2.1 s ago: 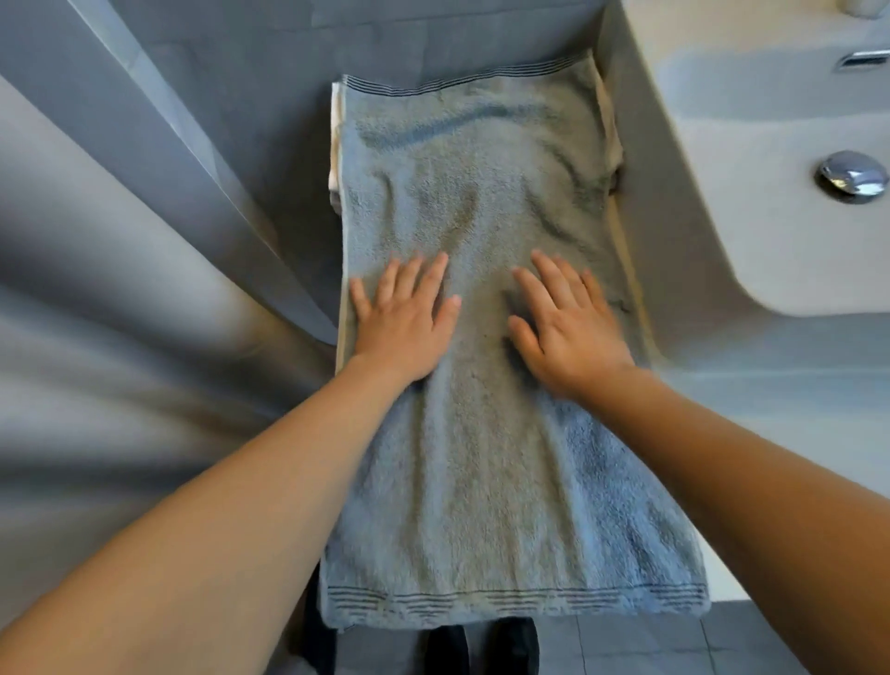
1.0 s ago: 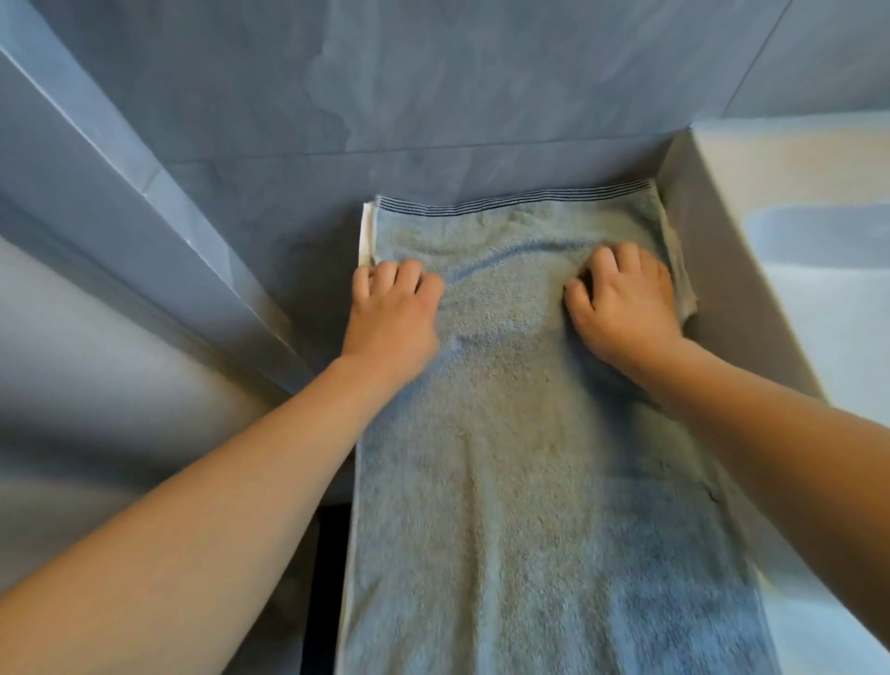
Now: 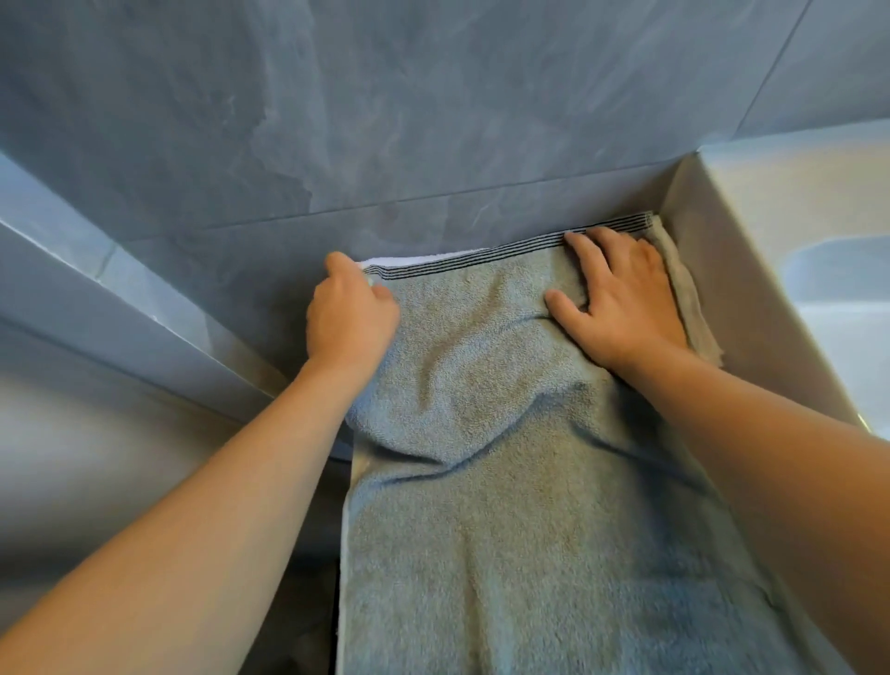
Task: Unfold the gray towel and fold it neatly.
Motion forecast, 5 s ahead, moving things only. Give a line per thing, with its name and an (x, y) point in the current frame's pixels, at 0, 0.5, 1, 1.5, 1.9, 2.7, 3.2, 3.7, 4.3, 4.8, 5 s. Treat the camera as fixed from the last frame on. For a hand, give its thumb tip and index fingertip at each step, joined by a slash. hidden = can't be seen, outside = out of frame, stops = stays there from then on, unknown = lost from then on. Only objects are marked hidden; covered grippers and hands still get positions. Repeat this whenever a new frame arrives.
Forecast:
gray towel: (535, 480) (528, 464) (526, 460) (539, 464) (542, 515) (539, 529) (545, 576) (552, 662) outside outside outside
left hand: (365, 282)/(349, 273) (390, 261)/(370, 214) (496, 316)/(467, 256) (531, 464)/(514, 422) (552, 515)/(534, 513) (496, 505)/(457, 418) (501, 612)/(471, 512) outside/(448, 561) outside outside outside
right hand: (550, 287)/(571, 235) (560, 275)/(572, 232) (574, 371)/(575, 247) (615, 410)/(581, 255) (609, 456)/(632, 366) (588, 499)/(600, 414) (597, 599)/(595, 500) outside/(627, 613) outside outside outside

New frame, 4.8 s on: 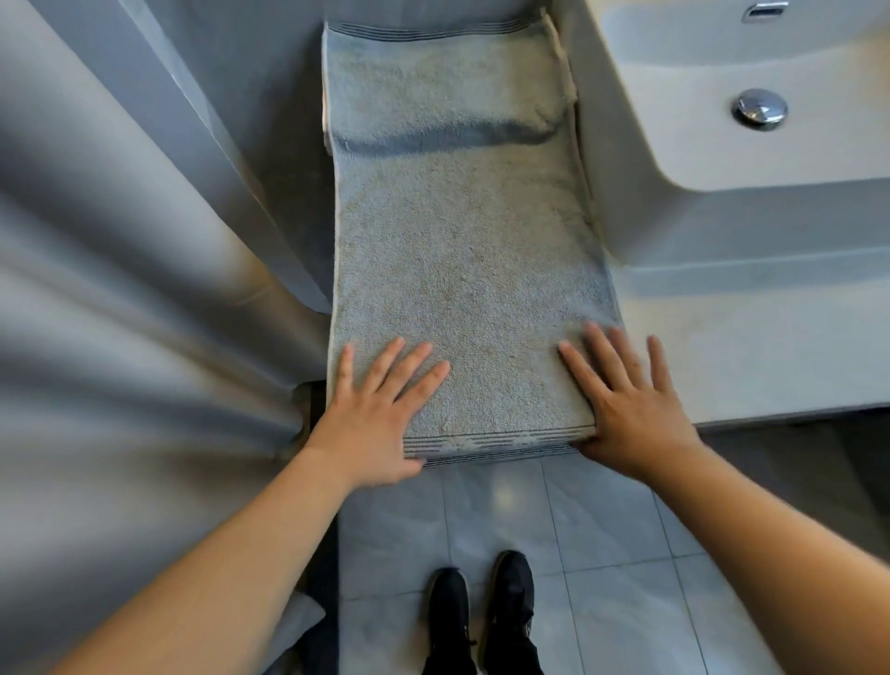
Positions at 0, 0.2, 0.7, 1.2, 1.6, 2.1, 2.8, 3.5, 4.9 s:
gray towel: (466, 244) (469, 244) (472, 260) (526, 210) (493, 127) (455, 92) (453, 125) (451, 109) (463, 132)
left hand: (427, 464)/(442, 356) (395, 457)/(356, 360) (343, 462)/(352, 461) (295, 352)/(313, 279) (298, 59)/(305, 58) outside (336, 29)/(339, 44) (371, 20)/outside (441, 116)/(429, 84)
right hand: (573, 446)/(570, 344) (592, 447)/(661, 391) (600, 460)/(600, 470) (772, 278)/(757, 223) outside outside (538, 7)/(552, 3) (486, 49)/(494, 38) (490, 46)/(498, 30)

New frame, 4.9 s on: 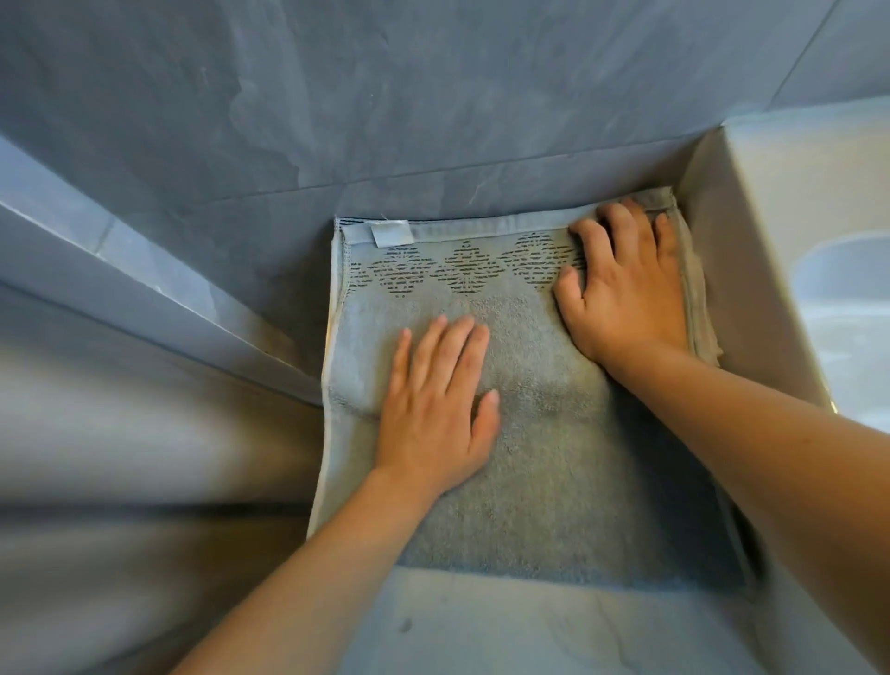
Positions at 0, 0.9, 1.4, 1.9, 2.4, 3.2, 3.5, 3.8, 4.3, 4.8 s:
gray towel: (521, 397) (518, 387) (506, 389) (510, 389) (508, 401) (513, 342) (513, 304) (523, 303) (519, 302) (512, 304)
left hand: (488, 386)/(473, 326) (495, 394)/(475, 326) (507, 507)/(500, 430) (506, 522)/(486, 422) (408, 558)/(410, 443) (308, 277)/(325, 295) (324, 236)/(331, 255) (343, 235)/(338, 246) (501, 300)/(493, 248) (457, 289)/(433, 233)
right hand: (570, 265)/(585, 231) (581, 440)/(586, 413) (563, 447)/(580, 406) (592, 484)/(606, 410) (577, 529)/(601, 456) (677, 245)/(676, 254) (685, 173)/(686, 152) (671, 190)/(677, 152) (557, 287)/(564, 240) (556, 286)/(578, 227)

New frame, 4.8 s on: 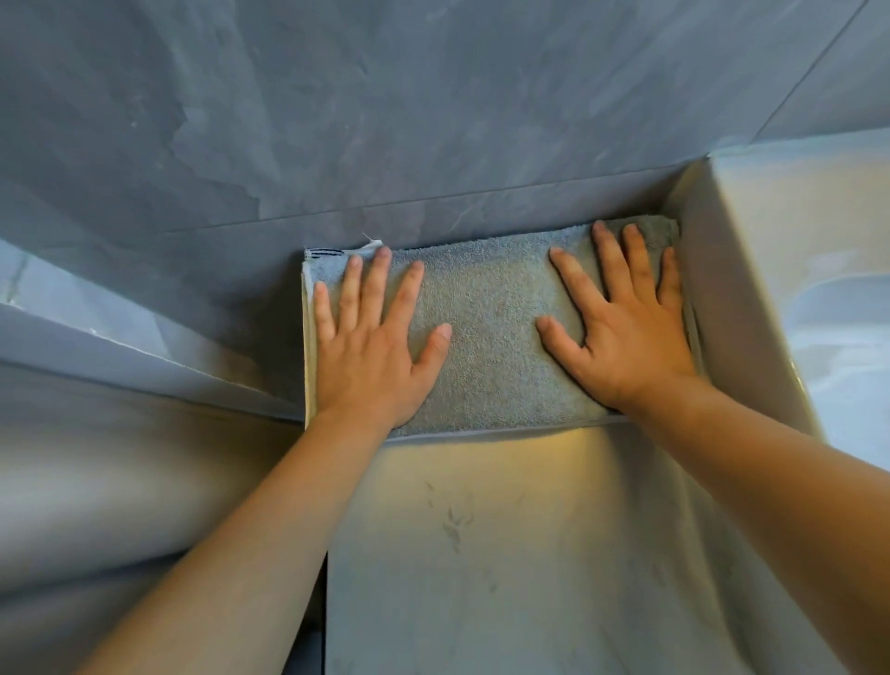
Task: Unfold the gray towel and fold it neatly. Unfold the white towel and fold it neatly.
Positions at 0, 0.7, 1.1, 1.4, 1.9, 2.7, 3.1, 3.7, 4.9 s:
left hand: (442, 322)/(411, 260) (438, 326)/(408, 266) (612, 509)/(565, 386) outside outside outside outside unknown
right hand: (543, 316)/(560, 252) (540, 314)/(553, 257) (796, 504)/(801, 387) outside outside outside outside outside outside

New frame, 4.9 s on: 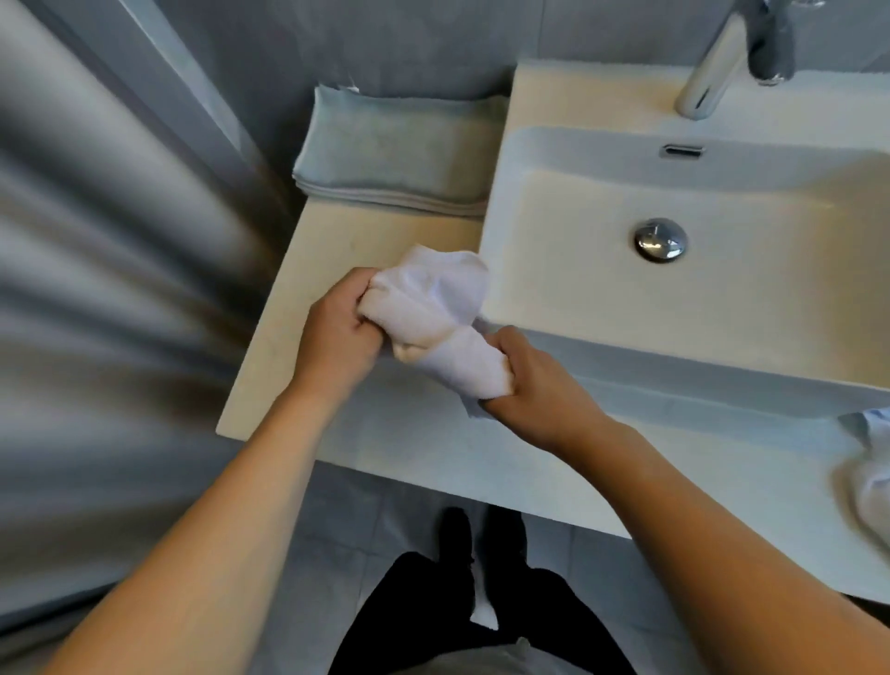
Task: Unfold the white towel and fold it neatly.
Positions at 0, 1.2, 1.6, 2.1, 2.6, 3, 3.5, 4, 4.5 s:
white towel with gold hotel logo: (434, 320) (319, 326) (359, 282) (350, 278) (377, 233) (404, 237) (399, 229) (394, 224) (383, 223)
left hand: (384, 314)/(399, 291) (279, 245)/(276, 247) (249, 222)/(247, 223) (218, 195)/(224, 194) (270, 77)/(280, 94) (313, 91)/(313, 107) (317, 93)/(318, 107) (311, 134)/(312, 139) (296, 166)/(294, 168)
right hand: (474, 387)/(487, 364) (314, 221)/(308, 225) (384, 180)/(374, 190) (388, 198)/(380, 192) (446, 89)/(461, 91) (470, 103)/(482, 103) (395, 113)/(408, 93) (408, 130)/(419, 107) (412, 130)/(420, 105)

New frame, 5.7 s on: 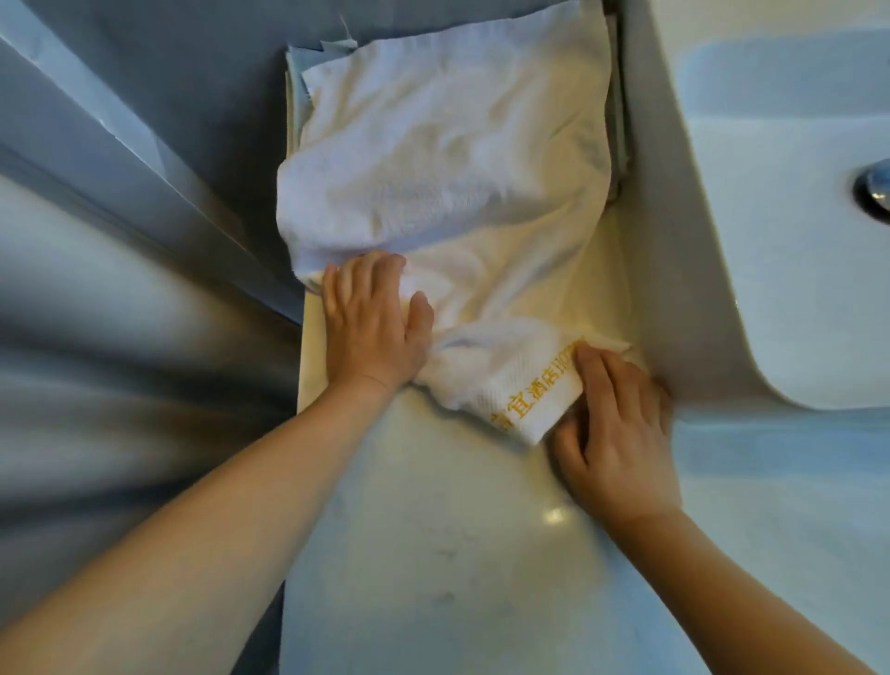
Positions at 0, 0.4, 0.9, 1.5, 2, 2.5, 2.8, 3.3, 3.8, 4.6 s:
white towel with gold hotel logo: (459, 223) (461, 250) (452, 262) (473, 412) (479, 366) (470, 337) (480, 334) (474, 328) (468, 322) (466, 359)
left hand: (417, 297)/(402, 273) (518, 459)/(489, 402) (373, 460)/(397, 414) outside/(367, 641) (440, 420)/(431, 355) (422, 302)/(400, 246) (427, 303)/(404, 246) (423, 337)/(405, 276) (413, 338)/(397, 282) (373, 640)/(381, 550)
right hand: (571, 418)/(585, 355) (582, 417)/(579, 388) (591, 429)/(583, 409) (695, 641)/(651, 616) (518, 396)/(520, 327) (501, 346)/(523, 278) (519, 275)/(538, 228) (525, 274)/(546, 221) (530, 440)/(543, 376) (586, 652)/(587, 573)

